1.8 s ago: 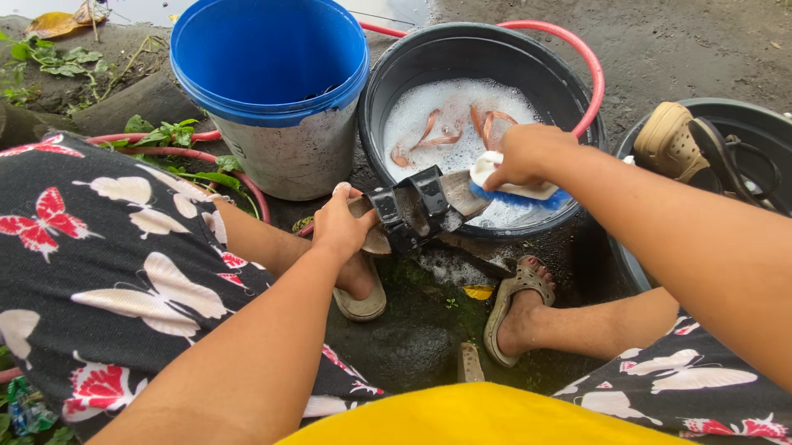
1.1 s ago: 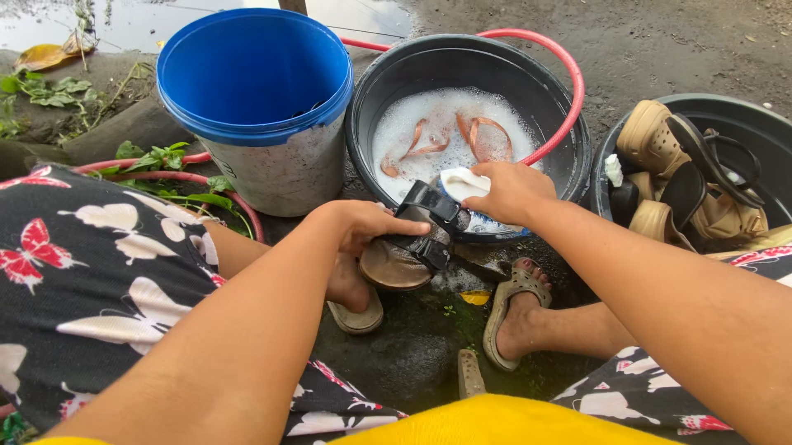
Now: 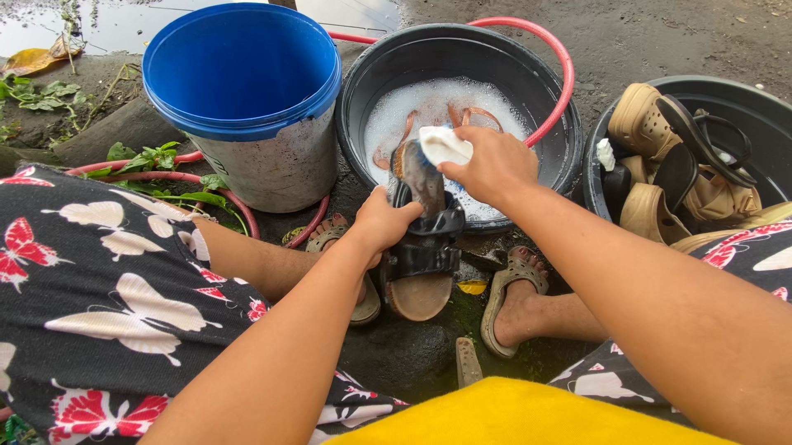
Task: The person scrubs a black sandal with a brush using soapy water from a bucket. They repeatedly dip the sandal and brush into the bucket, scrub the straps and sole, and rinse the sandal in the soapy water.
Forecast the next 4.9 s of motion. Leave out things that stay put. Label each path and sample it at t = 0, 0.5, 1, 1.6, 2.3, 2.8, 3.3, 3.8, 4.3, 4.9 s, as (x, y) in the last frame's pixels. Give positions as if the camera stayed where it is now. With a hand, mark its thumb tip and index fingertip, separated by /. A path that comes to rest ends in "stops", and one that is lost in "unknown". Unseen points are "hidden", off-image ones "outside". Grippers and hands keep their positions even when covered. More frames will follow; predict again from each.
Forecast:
black two-strap sandal: (421, 232) (420, 236) (412, 232) (418, 231) (409, 225) (405, 223) (398, 222) (376, 215) (378, 219) (375, 223)
white scrub brush with blue bristles: (455, 156) (447, 164) (440, 175) (460, 157) (459, 171) (455, 164) (443, 147) (453, 199) (425, 145) (423, 176)
left hand: (420, 206)/(397, 197) (420, 207)/(400, 198) (416, 206)/(399, 197) (417, 204)/(385, 185) (413, 202)/(393, 189) (408, 195)/(387, 179) (399, 189)/(389, 184) (379, 176)/(370, 194) (389, 189)/(363, 192) (386, 196)/(358, 185)
right hand: (437, 172)/(455, 134) (435, 176)/(448, 138) (434, 192)/(442, 153) (447, 180)/(463, 139) (457, 193)/(463, 153) (450, 184)/(456, 143) (435, 170)/(443, 133) (467, 203)/(460, 194) (426, 163)/(428, 143) (422, 190)/(418, 157)

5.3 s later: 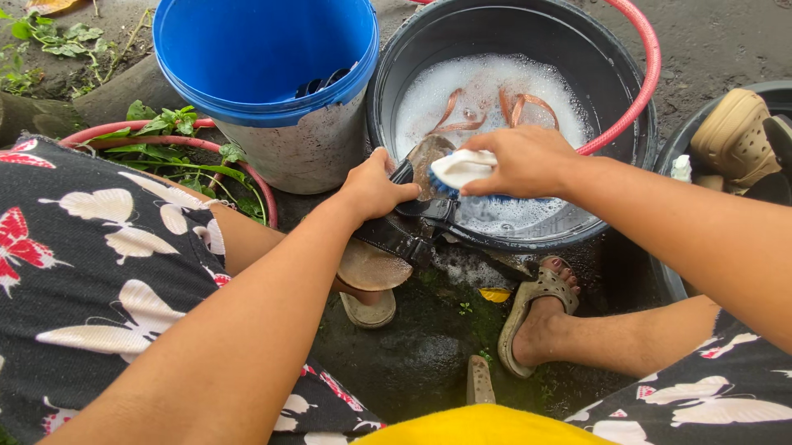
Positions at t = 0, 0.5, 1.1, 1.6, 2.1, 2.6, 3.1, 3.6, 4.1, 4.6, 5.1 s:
black two-strap sandal: (401, 219) (405, 219) (406, 213) (413, 218) (408, 219) (409, 216) (404, 201) (418, 179) (413, 202) (420, 203) (410, 201)
white scrub brush with blue bristles: (473, 173) (480, 185) (485, 182) (458, 172) (448, 181) (447, 183) (450, 182) (485, 159) (451, 180) (467, 178) (471, 177)
left hand: (420, 194)/(390, 171) (424, 194)/(394, 164) (430, 188)/(395, 163) (416, 233)/(385, 183) (415, 236)/(388, 183) (415, 233)/(395, 187) (361, 167)/(350, 193) (354, 156)/(345, 179) (358, 167)/(353, 196) (366, 166)/(357, 197) (356, 164)/(345, 197)
right hand: (469, 195)/(468, 152) (471, 201)/(470, 156) (473, 209)/(476, 166) (450, 195)/(448, 157) (448, 201)/(432, 159) (452, 200)/(430, 166) (467, 202)/(447, 171) (494, 185)/(463, 138) (461, 207)/(452, 163) (482, 203)/(464, 161) (483, 205)/(466, 164)

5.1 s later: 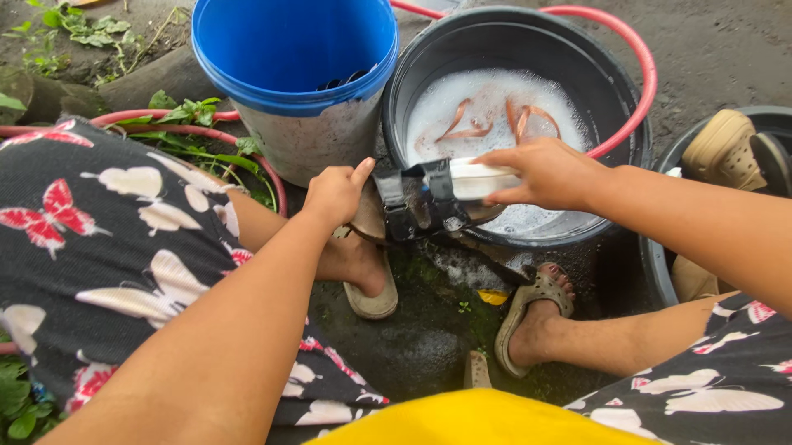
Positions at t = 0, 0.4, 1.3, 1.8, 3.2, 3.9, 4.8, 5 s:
white scrub brush with blue bristles: (483, 179) (462, 181) (493, 182) (524, 181) (474, 212) (495, 208) (490, 205) (522, 192)
left hand: (372, 161)/(358, 193) (372, 158)/(361, 188) (369, 156)/(358, 184) (365, 162)/(360, 188) (380, 168)/(377, 172) (380, 166)/(375, 169) (374, 166)/(368, 171) (368, 163)/(365, 167)
right hand: (493, 206)/(478, 166) (476, 202)/(461, 163) (500, 207)/(491, 163) (533, 206)/(528, 165) (489, 239)/(475, 196) (509, 229)/(487, 190) (498, 231)/(486, 188) (542, 209)/(536, 164)

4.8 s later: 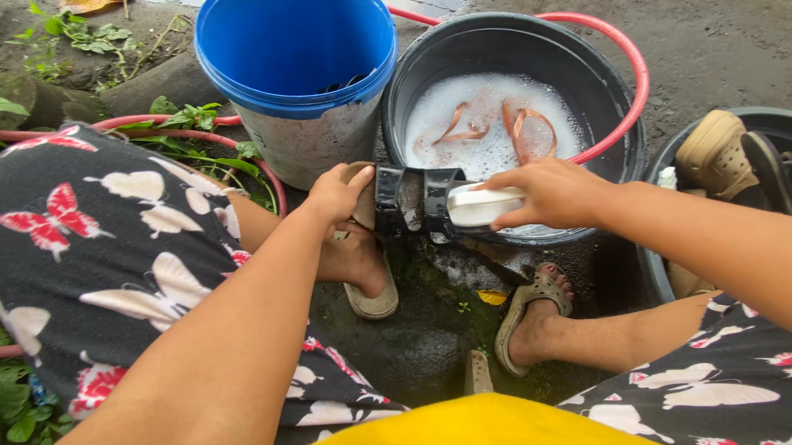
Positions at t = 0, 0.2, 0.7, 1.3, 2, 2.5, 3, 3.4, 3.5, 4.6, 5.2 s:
black two-strap sandal: (418, 200) (420, 195) (414, 177) (417, 174) (413, 196) stops
white scrub brush with blue bristles: (488, 205) (519, 193) (524, 217) (564, 139) (483, 189) (501, 193) (527, 189) (485, 199) (506, 193) (498, 210) (512, 206)
left hand: (372, 167)/(367, 172) (367, 164)/(364, 168) (357, 150)/(355, 155) (356, 156)/(354, 157) (361, 172)/(360, 175) (364, 173)/(364, 177) (362, 173)/(361, 177) (363, 176)/(362, 179) (362, 175)/(361, 178) stops
right hand: (495, 230)/(483, 188) (538, 209)/(533, 165) (541, 217)/(535, 210) (569, 151)/(575, 139) (487, 204)/(484, 171) (514, 217)/(500, 174) (534, 219)/(522, 176) (505, 219)/(490, 178) (525, 216)/(509, 174) (521, 233)/(499, 193) (531, 232)/(513, 189)

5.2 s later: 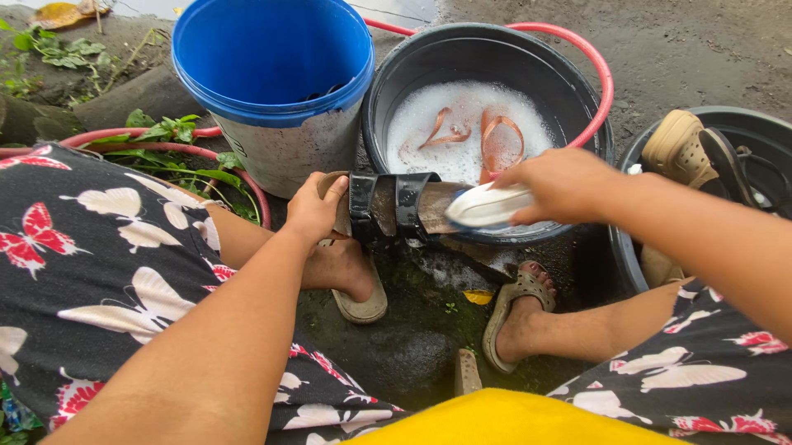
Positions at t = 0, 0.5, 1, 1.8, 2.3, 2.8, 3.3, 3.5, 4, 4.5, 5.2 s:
black two-strap sandal: (398, 205) (396, 210) (400, 210) (431, 153) (443, 190) (438, 191) (446, 161) (421, 148) (474, 154) (458, 185) (410, 191)
white scrub brush with blue bristles: (494, 206) (461, 214) (445, 217) (549, 173) (504, 190) (495, 189) (519, 196) (535, 203) (488, 229) (490, 220) (493, 212)
left hand: (347, 182)/(341, 184) (346, 181)/(339, 182) (352, 181)/(342, 180) (400, 116)/(386, 117) (413, 170)/(392, 151) (401, 147)/(386, 150) (416, 129)/(402, 123) (393, 131)/(386, 135) (449, 205)/(444, 199) (396, 135)/(386, 162) (366, 194)/(354, 193)
right hand: (512, 230)/(494, 190) (484, 235)/(465, 197) (466, 239)/(449, 198) (549, 189)/(555, 162) (514, 204)/(511, 182) (503, 204)/(500, 181) (525, 203)/(524, 184) (537, 193)/(525, 176) (481, 178)/(475, 197) (499, 180)/(487, 193) (485, 224)/(497, 206)

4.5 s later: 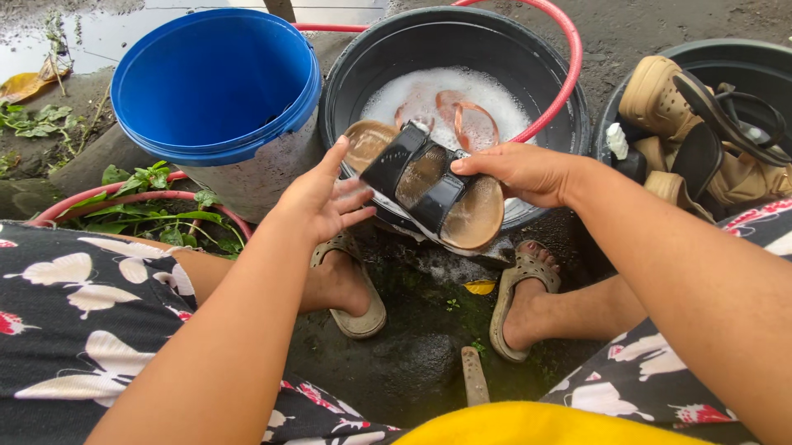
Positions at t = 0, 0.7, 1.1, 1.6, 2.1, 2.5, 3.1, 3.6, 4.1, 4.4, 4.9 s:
black two-strap sandal: (422, 180) (383, 193) (374, 199) (372, 199) (377, 204) (378, 208) (379, 204) (380, 208) (382, 206) (382, 200) (387, 206)
white scrub brush with blue bristles: (470, 206) (477, 194) (495, 175) (469, 195) (470, 198) (454, 204) (463, 189) (444, 202) (451, 196) (488, 182) (474, 201)
left hand: (348, 143)/(351, 169) (336, 205)/(328, 205) (335, 217)/(302, 202) (337, 209)/(308, 197) (337, 214)/(314, 198) (338, 212)/(313, 195) (342, 208)/(315, 191) (342, 211)/(317, 193) (345, 211)/(318, 194) stops
right hand: (460, 168)/(454, 182) (470, 209)/(482, 187) (492, 190)/(501, 145) (468, 213)/(467, 177) (476, 220)/(460, 188) (468, 225)/(448, 191) (461, 210)/(450, 182) (459, 221)/(449, 186) (462, 219)/(458, 180) (491, 209)/(490, 166) (497, 217)/(483, 177)

